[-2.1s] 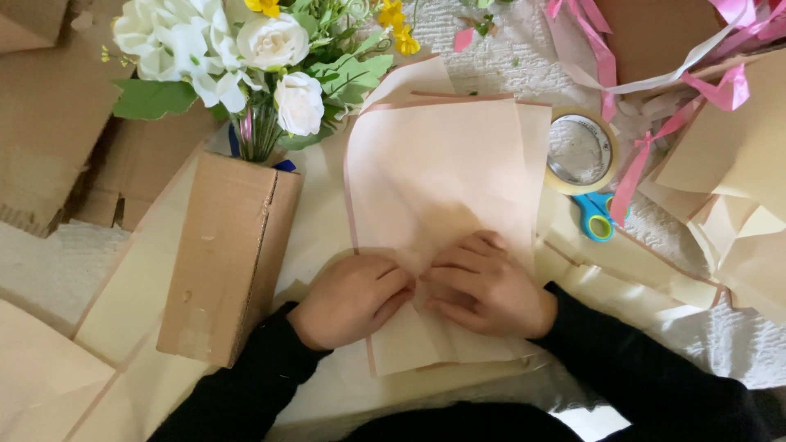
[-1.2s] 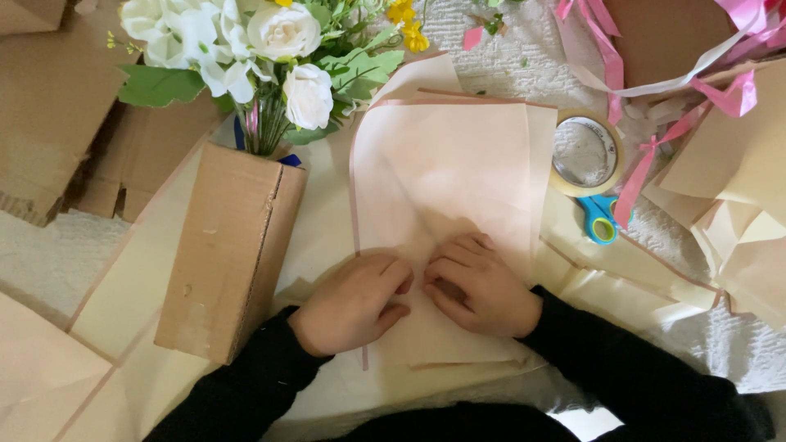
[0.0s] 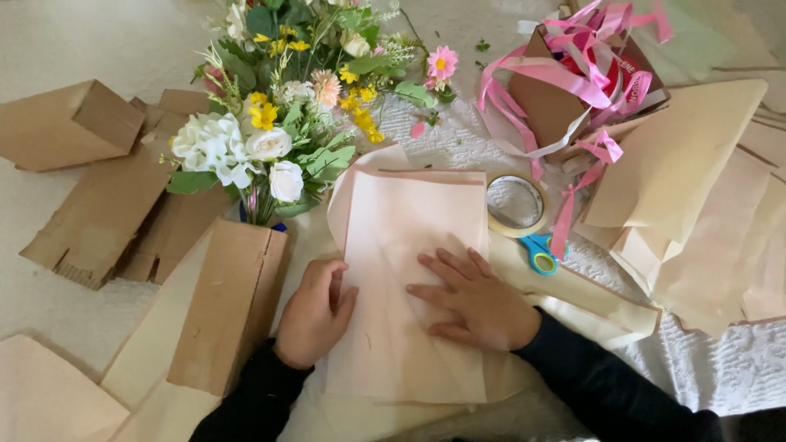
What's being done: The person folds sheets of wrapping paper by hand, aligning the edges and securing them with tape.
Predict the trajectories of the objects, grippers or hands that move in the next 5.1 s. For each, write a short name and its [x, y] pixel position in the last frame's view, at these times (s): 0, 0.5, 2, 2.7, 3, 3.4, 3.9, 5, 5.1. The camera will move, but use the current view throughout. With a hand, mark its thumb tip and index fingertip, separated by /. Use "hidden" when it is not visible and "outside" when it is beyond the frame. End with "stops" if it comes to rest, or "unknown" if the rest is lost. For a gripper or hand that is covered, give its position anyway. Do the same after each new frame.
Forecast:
pale pink wrapping paper with dark border: [411, 285] [413, 286] [425, 268] [425, 273] [426, 273] [424, 275] [421, 270] [424, 256] [424, 256]
roll of masking tape: [515, 204] [515, 204] [515, 205] [526, 224] [496, 235] [437, 274] [440, 281] stops
blue-handled scissors: [534, 248] [534, 248] hidden [516, 259] stops
left hand: [352, 290]/[345, 269] [408, 362]/[411, 319] [420, 321]/[429, 306] [424, 314]/[423, 273] [425, 312]/[421, 267] [417, 303]/[395, 249] [426, 314]/[407, 261] [440, 345]/[446, 312] [430, 325]/[417, 276]
right hand: [430, 333]/[410, 291] [445, 326]/[416, 291] [498, 237]/[501, 208] [557, 227]/[552, 227] [555, 237]/[527, 225] [479, 309]/[450, 299] [484, 301]/[454, 313] [465, 301]/[457, 310] [464, 290]/[455, 308]

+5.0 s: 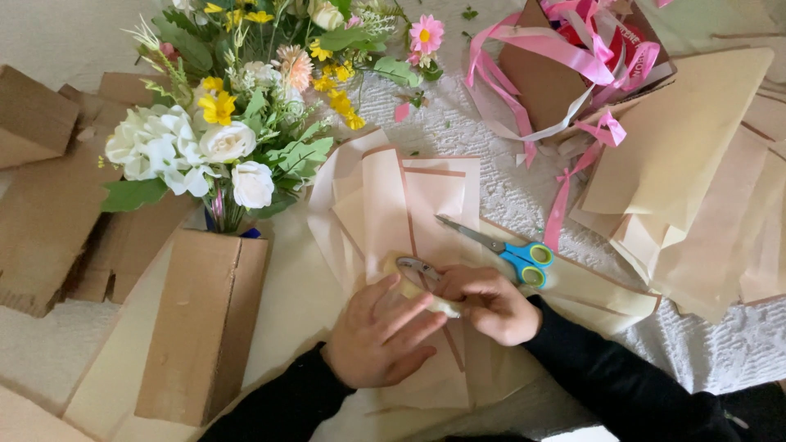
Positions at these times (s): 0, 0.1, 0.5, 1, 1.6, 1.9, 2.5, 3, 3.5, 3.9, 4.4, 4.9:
roll of masking tape: [424, 286] [427, 284] [430, 284] [432, 287] [438, 287] stops
left hand: [436, 349]/[442, 317] [425, 330]/[409, 281] [424, 324]/[419, 283] [435, 339]/[442, 307] [430, 330]/[437, 301] [419, 319]/[419, 278] [415, 318]/[420, 283] [414, 320]/[415, 276] [412, 312]/[412, 271] [418, 316]/[422, 282] [425, 320]/[438, 298] [421, 318]/[437, 293]
right hand: [462, 305]/[454, 316] [461, 295]/[452, 314] [465, 302]/[462, 311] [463, 302]/[461, 311] [479, 297]/[466, 309] [474, 287]/[460, 308] [481, 294]/[469, 307] [477, 290]/[467, 304] [481, 294]/[470, 306] [475, 290]/[461, 293] [472, 300]/[473, 296] [463, 298]/[457, 296]

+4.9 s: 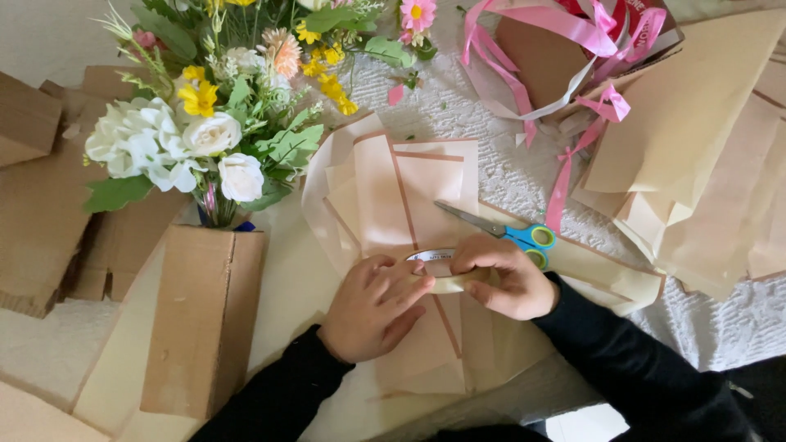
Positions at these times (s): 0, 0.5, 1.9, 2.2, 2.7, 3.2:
roll of masking tape: [441, 271] [435, 267] [425, 285] [425, 281] [415, 294] [423, 287]
left hand: [421, 305]/[436, 280] [419, 300]/[429, 278] [426, 318]/[427, 296] [460, 342]/[445, 311] [475, 333]/[451, 327] [438, 356]/[436, 294]
right hand: [462, 285]/[457, 283] [462, 280]/[461, 282] [460, 295]/[464, 239] [482, 298]/[482, 281] [492, 302]/[483, 293] [464, 273]/[458, 277]

